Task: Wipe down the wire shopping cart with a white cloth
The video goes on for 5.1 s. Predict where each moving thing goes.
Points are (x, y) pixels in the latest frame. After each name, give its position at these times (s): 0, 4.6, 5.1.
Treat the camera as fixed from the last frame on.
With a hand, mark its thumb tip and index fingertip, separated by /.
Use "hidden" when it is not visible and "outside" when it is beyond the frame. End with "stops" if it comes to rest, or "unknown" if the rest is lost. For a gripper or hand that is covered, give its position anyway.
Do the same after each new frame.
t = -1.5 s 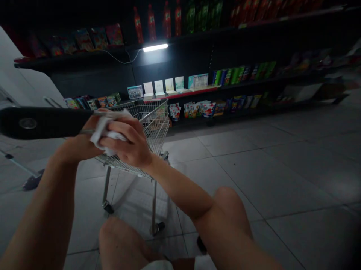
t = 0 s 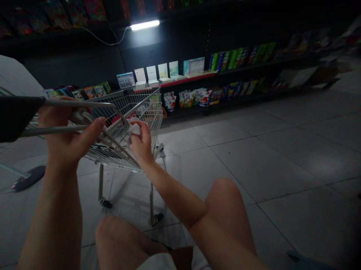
white cloth: (134, 130) (140, 165) (136, 160)
right hand: (135, 132)/(130, 124) (133, 171)/(132, 169) (136, 166)/(132, 164)

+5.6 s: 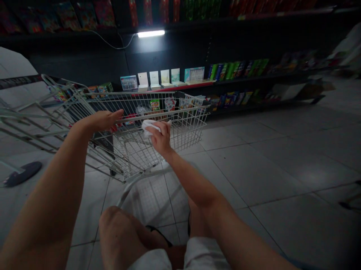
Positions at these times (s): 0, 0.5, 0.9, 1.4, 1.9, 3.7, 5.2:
wire shopping cart: (137, 134) (136, 134) (135, 137) (130, 139) (126, 138) (111, 146) (98, 150)
white cloth: (149, 127) (149, 132) (158, 113) (138, 117) (170, 111) (176, 173) (169, 128)
right hand: (150, 136)/(144, 133) (151, 139)/(145, 134) (161, 117)/(154, 112) (145, 122)/(135, 116) (173, 114)/(167, 107) (177, 171)/(175, 166) (176, 128)/(171, 128)

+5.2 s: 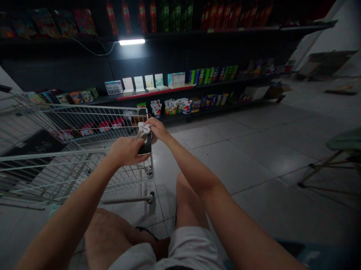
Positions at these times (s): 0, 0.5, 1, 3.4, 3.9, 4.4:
wire shopping cart: (76, 154) (73, 150) (74, 148) (77, 149) (81, 148) (82, 143)
white cloth: (144, 130) hidden hidden hidden (138, 125) (142, 125)
left hand: (149, 154)/(139, 149) (146, 168)/(130, 148) (148, 160)/(131, 126) (150, 147)/(141, 145) stops

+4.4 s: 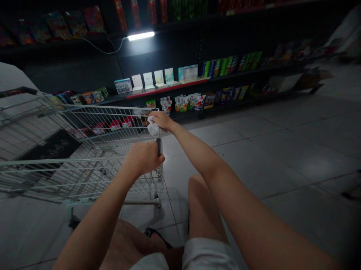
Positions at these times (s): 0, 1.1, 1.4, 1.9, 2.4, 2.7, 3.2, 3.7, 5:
wire shopping cart: (90, 150) (109, 138) (118, 133) (124, 135) (119, 138) (119, 141) (117, 140) (111, 147) (105, 150)
white cloth: (153, 126) (158, 151) (124, 163) (166, 146) (145, 195) (158, 137) (145, 146) (158, 140) (162, 158)
left hand: (161, 153)/(153, 153) (122, 149)/(116, 157) (121, 149)/(114, 156) (128, 149)/(121, 156) (130, 151)/(122, 159) (133, 154)/(127, 160) (125, 163)/(116, 170) (110, 174)/(97, 181) (145, 155)/(141, 161)
right hand: (151, 118)/(151, 123) (162, 148)/(161, 143) (126, 169)/(123, 170) (161, 154)/(158, 151) (146, 186)/(140, 181) (160, 132)/(153, 131) (133, 146)/(135, 147) (147, 130)/(151, 131) (158, 152)/(160, 144)

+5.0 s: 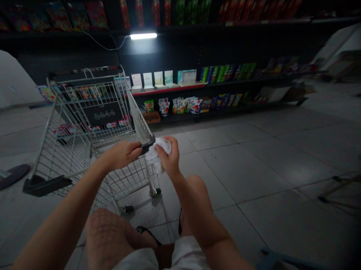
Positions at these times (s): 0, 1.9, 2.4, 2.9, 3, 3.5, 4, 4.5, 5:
white cloth: (158, 154) (157, 165) (159, 165) (162, 166) (159, 175) (145, 134) (149, 130) (140, 128) (139, 128)
left hand: (142, 150)/(138, 156) (144, 148)/(138, 154) (149, 143)/(144, 147) (148, 143)/(143, 146) (148, 144)/(143, 146) (149, 147)/(140, 142) (144, 150)/(129, 141) (144, 151)/(135, 150) (138, 155)/(130, 155)
right hand: (154, 148)/(157, 141) (159, 162)/(156, 161) unknown

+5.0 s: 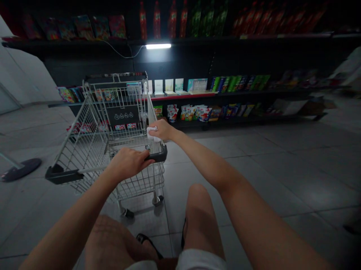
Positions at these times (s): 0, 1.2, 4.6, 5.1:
wire shopping cart: (120, 140) (153, 137) (168, 137) (163, 137)
white cloth: (153, 133) (169, 117) (155, 175) (144, 149)
left hand: (152, 161)/(143, 160) (124, 167)/(111, 173) (143, 137)/(143, 145) (138, 134)/(136, 147)
right hand: (150, 132)/(154, 135) (166, 118)/(165, 116) (149, 178)/(146, 169) (142, 156)/(141, 155)

